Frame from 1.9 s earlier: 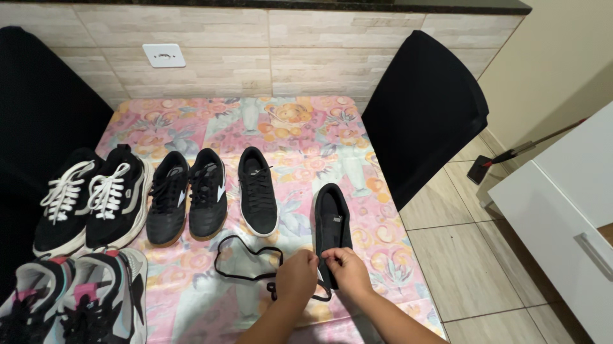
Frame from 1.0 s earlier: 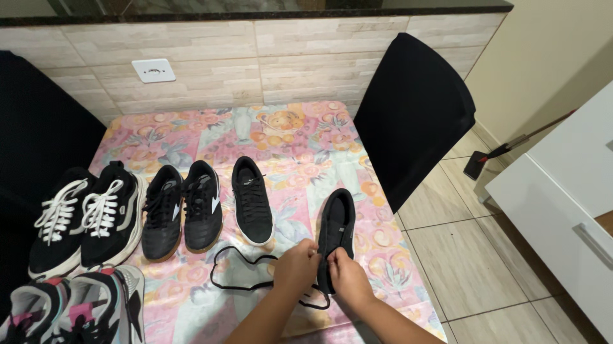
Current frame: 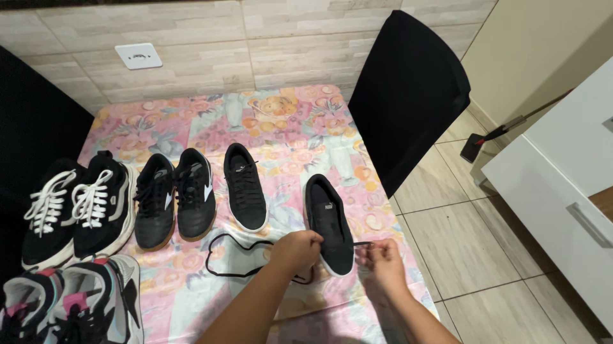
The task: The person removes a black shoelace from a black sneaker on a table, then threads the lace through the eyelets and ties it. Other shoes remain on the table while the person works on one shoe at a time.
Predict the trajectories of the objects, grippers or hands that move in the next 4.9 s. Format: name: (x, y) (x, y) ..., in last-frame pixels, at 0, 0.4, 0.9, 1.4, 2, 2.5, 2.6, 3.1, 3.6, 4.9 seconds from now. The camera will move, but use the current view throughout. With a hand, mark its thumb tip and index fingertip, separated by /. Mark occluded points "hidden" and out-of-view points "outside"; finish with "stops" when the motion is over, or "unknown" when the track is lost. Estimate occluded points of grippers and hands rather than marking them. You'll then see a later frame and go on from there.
black sneaker with white sole: (329, 225) (325, 226) (322, 225) (321, 225) (321, 228) (316, 234) (315, 233) (314, 227) (315, 228) (311, 232)
left hand: (315, 243)/(320, 239) (315, 255)/(318, 246) (318, 250)/(319, 247) (319, 249)/(318, 245) (307, 244)/(312, 246) (306, 253)/(306, 255) (305, 251)/(308, 251) (308, 254)/(309, 246) (307, 253)/(307, 249) (291, 256)/(297, 250)
right hand: (370, 243)/(372, 244) (406, 235)/(408, 234) (336, 252)/(332, 246) (331, 250)/(322, 247) (348, 254)/(339, 245) (342, 261)/(338, 253) (327, 256)/(325, 249) (317, 251)/(319, 250) (319, 250)/(319, 247) (383, 224)/(382, 220)

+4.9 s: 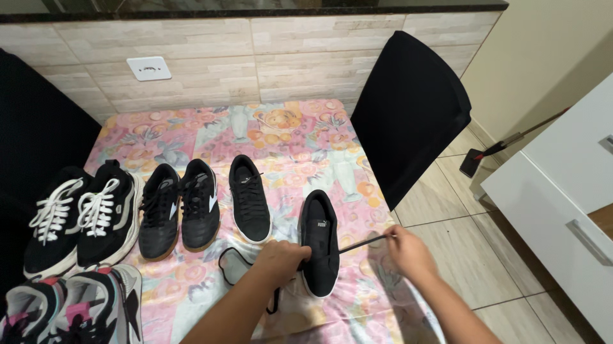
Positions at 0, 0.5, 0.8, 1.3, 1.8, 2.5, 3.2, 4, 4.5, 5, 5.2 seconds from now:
black shoelace: (251, 270) (248, 266) (260, 270) (278, 278) (262, 267) (264, 272) (264, 272) (264, 271) (265, 271) (260, 265) (253, 263)
left hand: (297, 267)/(303, 260) (308, 253)/(312, 249) (345, 251)/(348, 242) (285, 211)/(288, 211) (329, 248)/(324, 250) (331, 256)/(327, 249) (332, 258)/(325, 255) (329, 258)/(326, 255) (327, 259)/(326, 256) (321, 249)/(327, 246) (311, 258)/(318, 258)
right hand: (389, 236)/(388, 233) (381, 237)/(377, 230) (342, 248)/(346, 227) (314, 316)/(303, 303) (335, 269)/(344, 261) (342, 263)/(340, 264) (342, 263)/(338, 263) (419, 253)/(423, 251) (520, 234)/(526, 232) (374, 248)/(373, 238) (338, 265)/(338, 256)

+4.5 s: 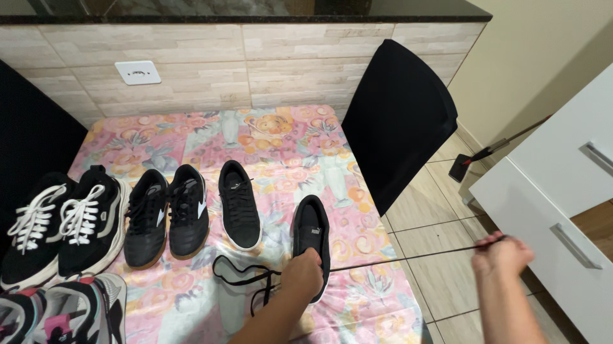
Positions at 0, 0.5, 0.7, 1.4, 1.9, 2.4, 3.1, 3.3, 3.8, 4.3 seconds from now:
black sneaker with white sole: (311, 245) (312, 244) (310, 248) (312, 249) (312, 248) (311, 247) (306, 253) (307, 251) (307, 254) (305, 256)
black shoelace: (255, 279) (249, 274) (241, 272) (242, 271) (248, 274) (244, 271) (239, 272) (240, 277) (232, 288) (235, 288)
left hand: (317, 267)/(316, 263) (311, 256)/(317, 253) (300, 266)/(307, 266) (303, 276)/(306, 269) (313, 265)/(311, 265) (312, 262)/(312, 263) (291, 270)/(301, 263) (297, 272)/(302, 268) (285, 270)/(292, 268) (284, 268)/(289, 264)
right hand: (506, 239)/(512, 237) (364, 255)/(363, 244) (327, 273)/(328, 263) (365, 273)/(357, 268) (333, 263)/(334, 270) (336, 269)/(333, 266) (328, 271)/(325, 258) (313, 274)/(313, 269) (319, 267)/(323, 265) (337, 261)/(334, 267)

